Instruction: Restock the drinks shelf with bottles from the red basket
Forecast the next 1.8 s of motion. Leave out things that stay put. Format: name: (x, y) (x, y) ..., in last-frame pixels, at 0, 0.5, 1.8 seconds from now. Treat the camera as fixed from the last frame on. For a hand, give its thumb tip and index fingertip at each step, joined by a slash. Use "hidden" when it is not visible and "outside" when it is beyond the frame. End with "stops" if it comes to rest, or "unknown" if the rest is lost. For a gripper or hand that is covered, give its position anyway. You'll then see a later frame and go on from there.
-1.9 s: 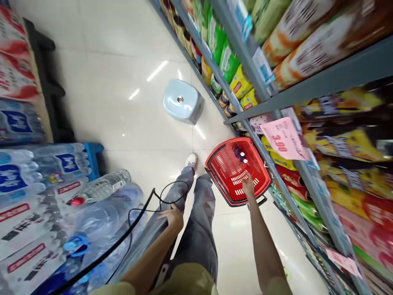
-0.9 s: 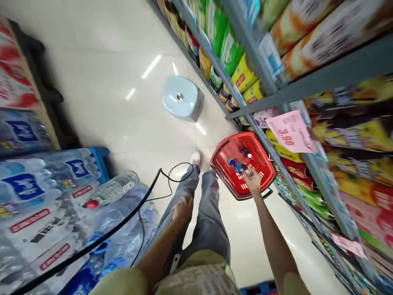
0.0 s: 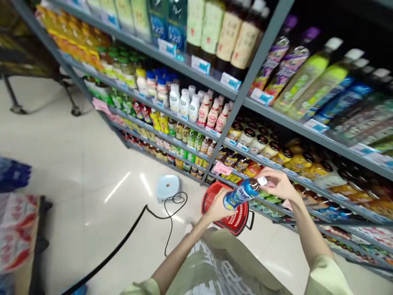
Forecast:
blue drink bottle with white cap: (243, 193) (259, 183) (259, 181)
left hand: (236, 211)/(233, 192) (250, 203)/(240, 184) (248, 208)/(238, 183)
right hand: (259, 185)/(256, 180) (280, 160)/(275, 150) (271, 141)/(271, 150)

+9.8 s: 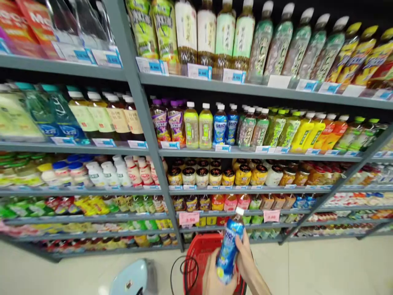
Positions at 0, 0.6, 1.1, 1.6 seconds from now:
blue drink bottle with white cap: (230, 247) (237, 242) (237, 247) (234, 244)
left hand: (232, 267)/(222, 248) (229, 270)/(230, 255) (217, 277)/(236, 274) (233, 276)/(226, 257)
right hand: (236, 232)/(233, 224) (243, 216)/(229, 216) (246, 210)/(235, 207) (238, 211)/(236, 206)

